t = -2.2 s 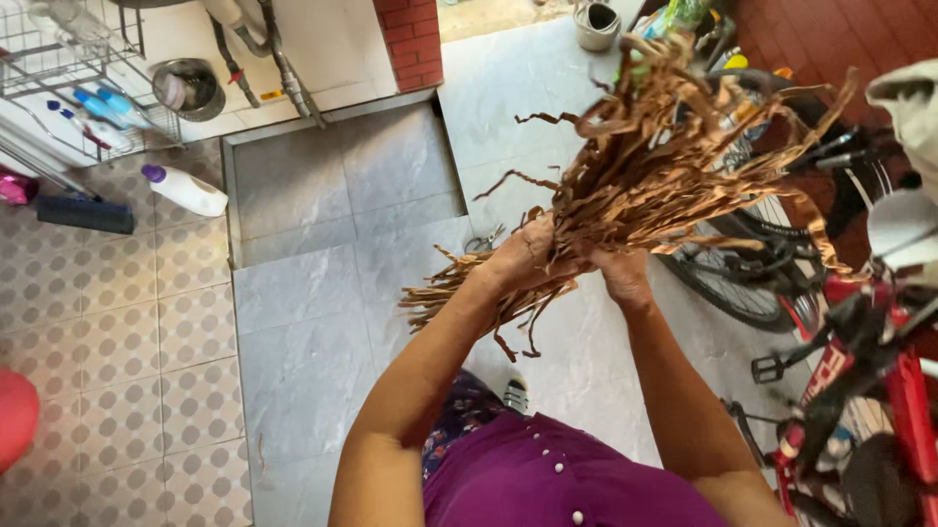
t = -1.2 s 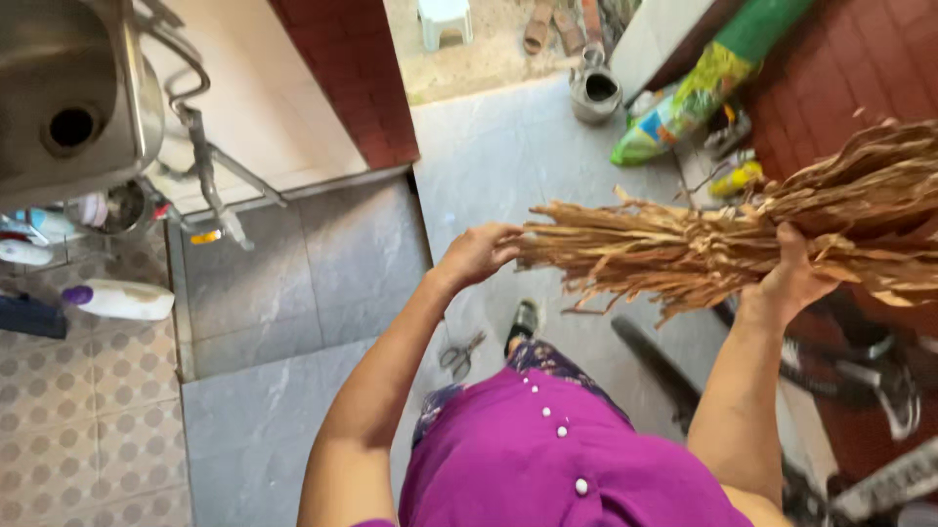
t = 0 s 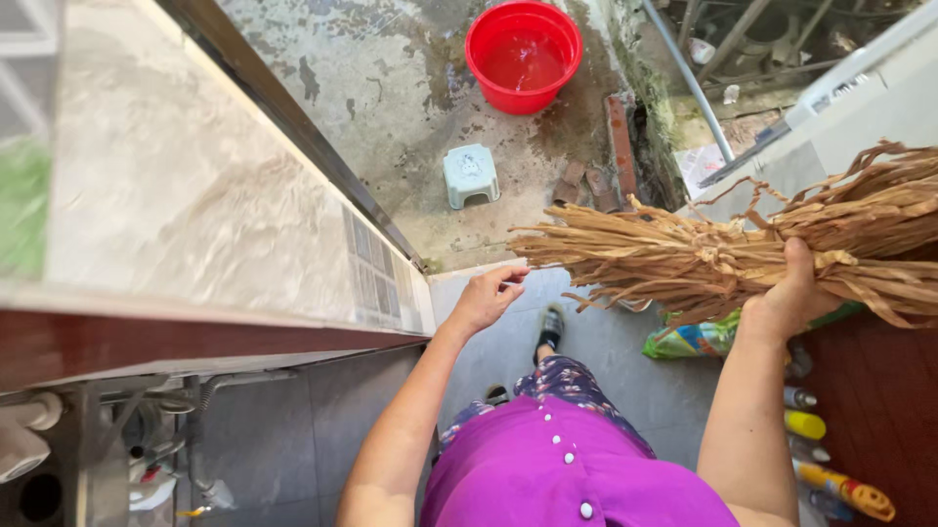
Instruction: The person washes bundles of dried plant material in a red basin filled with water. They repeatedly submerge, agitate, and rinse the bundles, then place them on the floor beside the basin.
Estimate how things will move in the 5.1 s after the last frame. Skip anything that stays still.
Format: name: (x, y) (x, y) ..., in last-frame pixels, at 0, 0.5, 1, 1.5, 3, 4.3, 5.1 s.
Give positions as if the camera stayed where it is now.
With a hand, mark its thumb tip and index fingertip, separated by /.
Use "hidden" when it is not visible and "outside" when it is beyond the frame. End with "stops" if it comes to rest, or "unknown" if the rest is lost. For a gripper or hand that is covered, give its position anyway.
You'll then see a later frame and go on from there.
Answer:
bundle of dried plant stalks: (762, 249) (736, 71) outside outside outside (518, 89) (518, 49)
left hand: (520, 288)/(524, 271) (491, 187)/(491, 172) (478, 80)/(480, 69) (465, 37)/(465, 31) (502, 3)/outside (508, 103)/(507, 99) (526, 35)/(516, 36)
right hand: (794, 245)/(853, 239) (760, 51)/(804, 40) outside outside (555, 14)/(567, 22) (537, 90)/(545, 79) (523, 53)/(532, 60)

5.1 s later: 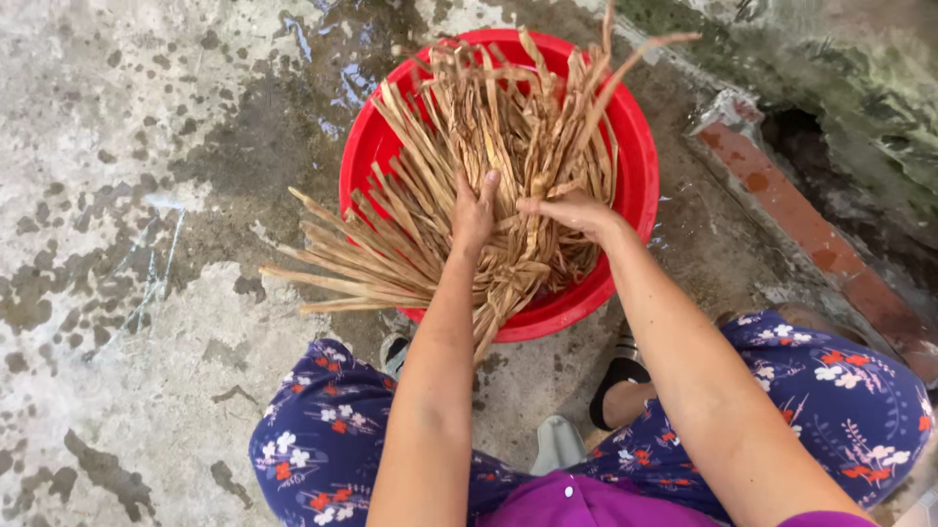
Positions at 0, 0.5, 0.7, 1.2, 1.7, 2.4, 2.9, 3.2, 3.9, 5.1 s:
bundle of dried plant stalks: (491, 198) (499, 196) (495, 215) (489, 216) (492, 213) (494, 223) (489, 232) (484, 213) (502, 205) (485, 188)
left hand: (499, 167)/(458, 162) (498, 182)/(473, 188) (503, 195)/(486, 205) (483, 191)/(488, 202) (487, 183)/(488, 196) (496, 210)/(470, 205) (483, 186)/(477, 196) (470, 160)/(499, 164) (495, 181)/(482, 184) (535, 196)/(485, 154)
right hand: (518, 212)/(528, 191) (512, 178)/(557, 165) (512, 184)/(544, 174) (498, 172)/(500, 147) (505, 160)/(513, 175) (505, 191)/(525, 187) (526, 184)/(525, 183) (479, 180)/(478, 155) (541, 145)/(549, 133) (496, 150)/(517, 118)

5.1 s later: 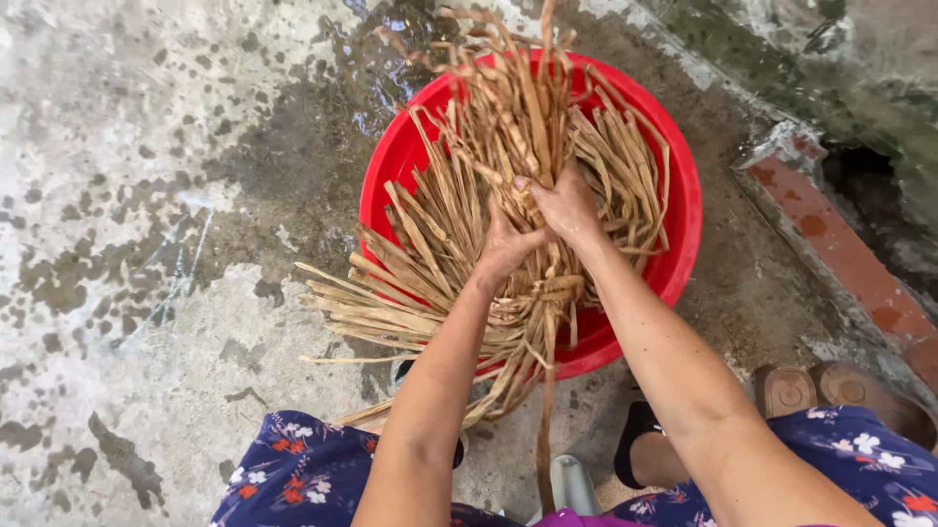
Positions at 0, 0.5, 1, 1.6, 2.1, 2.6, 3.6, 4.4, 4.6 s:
bundle of dried plant stalks: (506, 220) (530, 188) (576, 138) (439, 197) (431, 200) (441, 198) (440, 207) (486, 125) (455, 138)
bundle of dried plant stalks: hidden hidden hidden hidden hidden hidden hidden (216, 220) (270, 198)
left hand: (558, 234)/(508, 183) (552, 69)/(461, 8) (420, 30)/(356, 6) (343, 172)/(313, 160) (514, 230)/(485, 194) (503, 211)/(492, 199) (422, 174)/(370, 150) (41, 29)/(38, 27) (236, 100)/(217, 43)
right hand: (520, 181)/(545, 147) (639, 122)/(605, 16) (699, 66)/(713, 32) (526, 265)/(533, 179) (526, 233)/(539, 178) (543, 204)/(539, 165) (502, 201)/(524, 146) (499, 85)/(525, 24) (473, 129)/(478, 68)

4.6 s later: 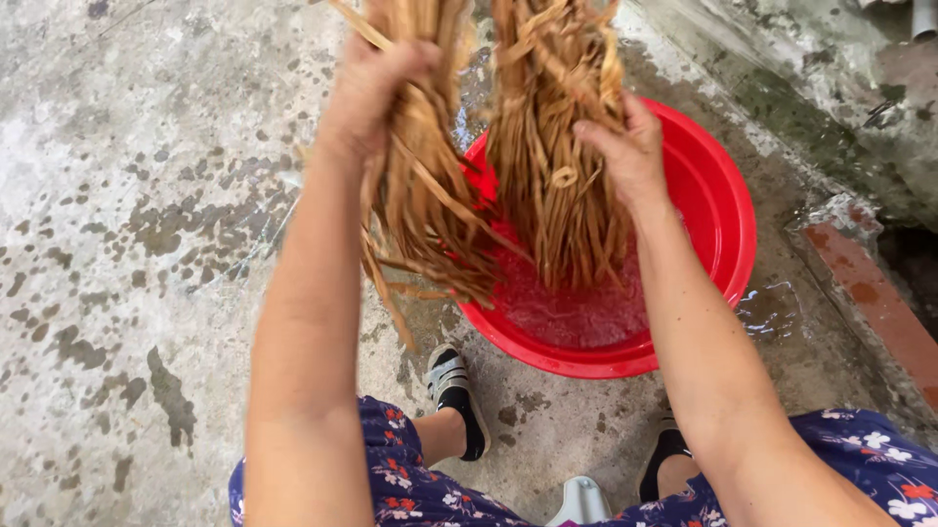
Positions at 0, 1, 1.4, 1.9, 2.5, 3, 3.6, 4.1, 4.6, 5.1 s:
bundle of dried plant stalks: (560, 132) (578, 176) (575, 168) (575, 179) (585, 176) (550, 186) (537, 193) (536, 202) (528, 198) (526, 200)
bundle of dried plant stalks: (418, 139) (485, 170) (470, 163) (470, 165) (460, 158) hidden hidden hidden hidden hidden
left hand: (428, 54)/(417, 19) (511, 128)/(513, 103) (481, 128)/(485, 106) (490, 141)/(500, 117) (477, 106)/(458, 84) (501, 110)/(428, 64) (464, 124)/(464, 113) (519, 125)/(492, 97) (508, 118)/(488, 97) (507, 117)/(482, 94)
right hand: (579, 125)/(593, 78) (596, 175)/(593, 135) (622, 141)/(620, 101) (611, 99)/(618, 96) (653, 83)/(658, 82) (491, 197)/(486, 165) (555, 148)/(559, 133) (551, 170)/(555, 156) (540, 193)/(540, 195) (545, 181)/(540, 175)

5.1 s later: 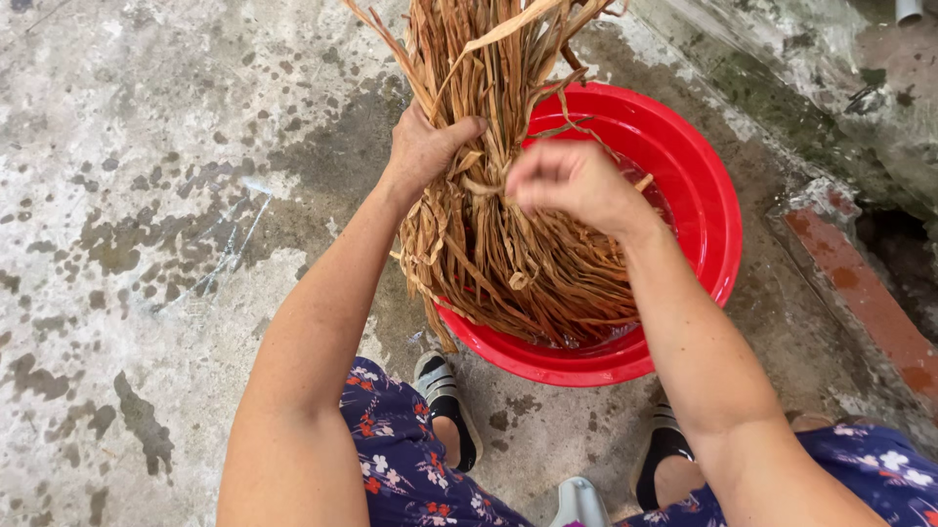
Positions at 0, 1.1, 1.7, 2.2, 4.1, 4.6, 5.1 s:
bundle of dried plant stalks: (506, 212) (506, 205) (505, 214) (504, 198) hidden (541, 204) (556, 227)
left hand: (481, 126)/(453, 99) (478, 124)/(441, 94) (483, 123)/(446, 92) (473, 121)/(437, 96) (87, 271)/(93, 272) (493, 237)/(479, 209) (532, 258)/(525, 261)
right hand: (525, 194)/(520, 187) (519, 187)/(530, 182) (515, 183)/(521, 170) (483, 213)/(492, 207) unknown

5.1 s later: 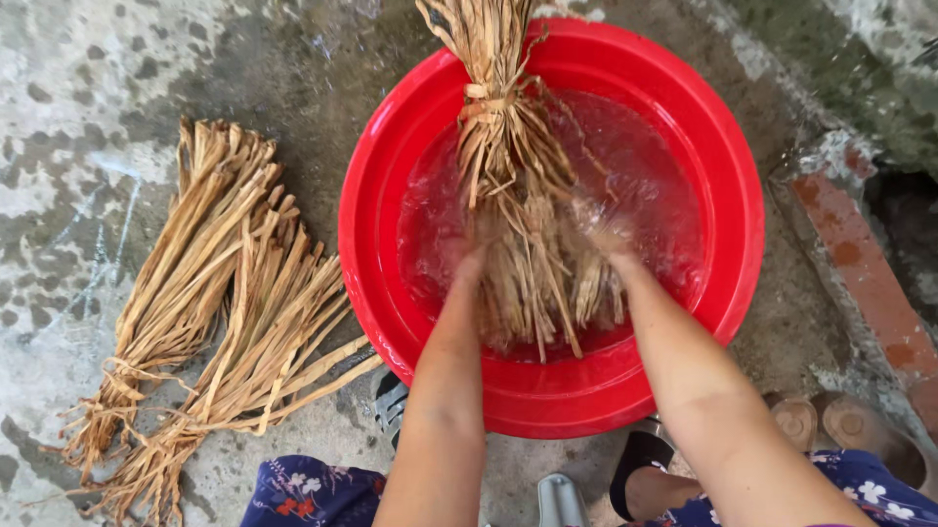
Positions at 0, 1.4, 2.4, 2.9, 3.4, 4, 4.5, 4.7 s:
bundle of dried plant stalks: (520, 190) (528, 183) (515, 163) (549, 179) (528, 180) (502, 207) (507, 223) (488, 213)
left hand: (494, 233)/(486, 233) (506, 234)/(501, 222) (505, 220)/(515, 217) (476, 241)/(458, 207) (508, 177)/(481, 153) (465, 186)/(478, 188) (467, 195)/(488, 206) (460, 199)/(480, 202)
right hand: (570, 240)/(585, 228) (581, 199)/(598, 195) (519, 212)/(523, 206) (608, 215)/(623, 192) (545, 197)/(566, 183) (489, 230)/(496, 217) (499, 175)/(511, 177) (457, 229)/(470, 222)

